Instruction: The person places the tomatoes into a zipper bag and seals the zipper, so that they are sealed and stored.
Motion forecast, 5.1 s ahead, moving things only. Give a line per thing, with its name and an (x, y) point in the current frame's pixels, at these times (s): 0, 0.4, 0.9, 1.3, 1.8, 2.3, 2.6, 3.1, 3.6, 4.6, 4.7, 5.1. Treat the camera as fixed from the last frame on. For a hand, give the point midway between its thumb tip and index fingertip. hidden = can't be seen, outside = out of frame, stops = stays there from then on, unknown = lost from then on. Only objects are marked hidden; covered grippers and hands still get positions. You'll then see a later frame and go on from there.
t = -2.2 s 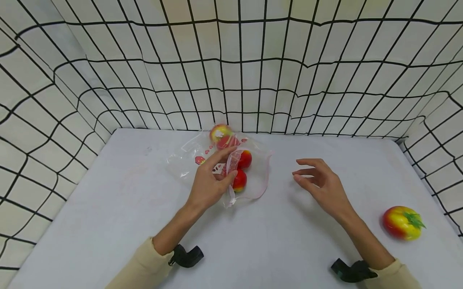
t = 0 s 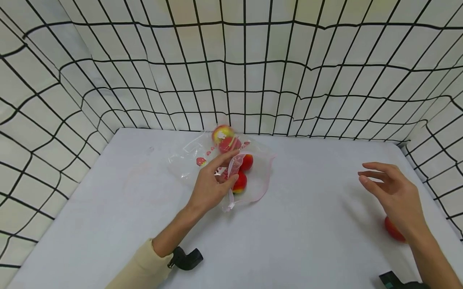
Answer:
red-yellow tomato with green stem: (396, 228) (396, 228) (396, 228) (396, 228) (396, 228) (404, 227) (400, 224) (383, 210) (371, 201) (342, 189) (337, 190) (323, 189)
right hand: (352, 173) (361, 175) (377, 181) (384, 187) (391, 200) (383, 210) (378, 212) (366, 201) (354, 193) (334, 188) (329, 189) (314, 187)

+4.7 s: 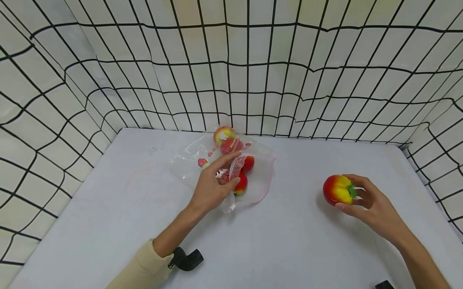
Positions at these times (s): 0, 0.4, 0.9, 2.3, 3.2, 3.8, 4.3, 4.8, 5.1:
red-yellow tomato with green stem: (339, 191) (325, 189) (312, 190) (286, 191) (274, 187) (269, 185) (261, 188) (254, 185) (251, 183)
right hand: (330, 190) (316, 188) (304, 190) (278, 191) (267, 188) (263, 188) (258, 190) (252, 188) (247, 188)

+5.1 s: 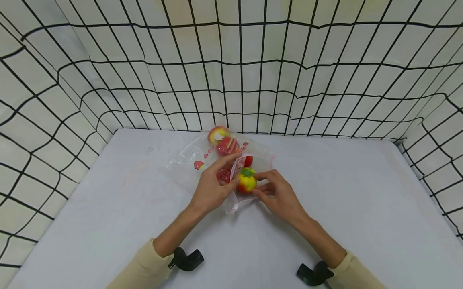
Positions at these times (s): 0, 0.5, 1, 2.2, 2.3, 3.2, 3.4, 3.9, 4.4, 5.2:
red-yellow tomato with green stem: (246, 181) (240, 180) (234, 181) (234, 181) (234, 181) (234, 181) (234, 179) (236, 177) (240, 174) (244, 175)
clear printed zipper bag: (221, 169) (221, 169) (221, 169) (224, 169) (224, 169) (224, 168) (225, 167) (230, 164) (238, 161) (242, 161)
left hand: (232, 168) (234, 170) (232, 170) (232, 191) (232, 193) (230, 201) (229, 199) (225, 202) (222, 193) (218, 185)
right hand: (243, 187) (236, 186) (242, 185) (269, 162) (268, 162) (267, 164) (268, 165) (276, 166) (285, 168) (291, 174)

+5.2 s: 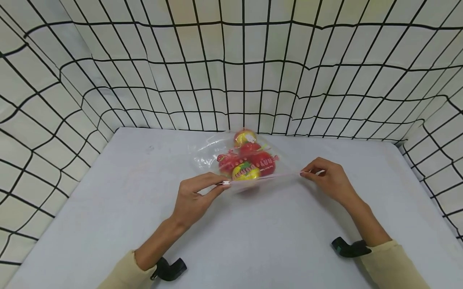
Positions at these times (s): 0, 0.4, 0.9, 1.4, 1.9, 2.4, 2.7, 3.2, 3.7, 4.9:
right hand: (292, 174) (293, 175) (277, 172) (256, 184) (258, 182) (255, 181) (245, 181) (234, 180) (230, 181) (231, 184)

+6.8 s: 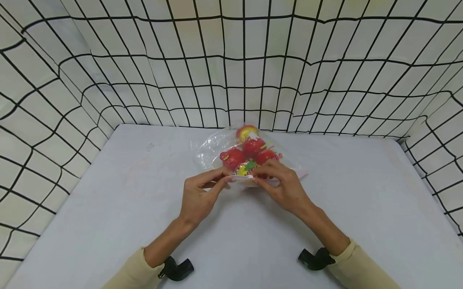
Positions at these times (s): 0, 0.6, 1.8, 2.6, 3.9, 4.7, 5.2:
left hand: (222, 176) (222, 176) (235, 180) (233, 182) (229, 183) stops
right hand: (243, 179) (249, 180) (252, 180) (252, 181) (259, 180) (262, 181) (266, 180)

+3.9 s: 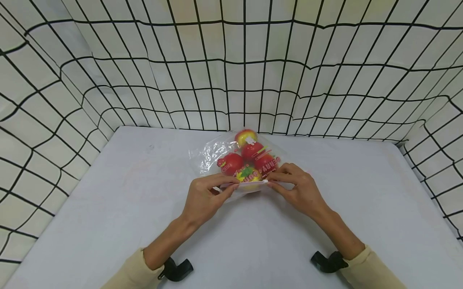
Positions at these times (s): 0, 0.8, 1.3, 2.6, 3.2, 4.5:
right hand: (259, 183) (262, 184) (265, 182) (274, 179) (278, 178) (284, 174)

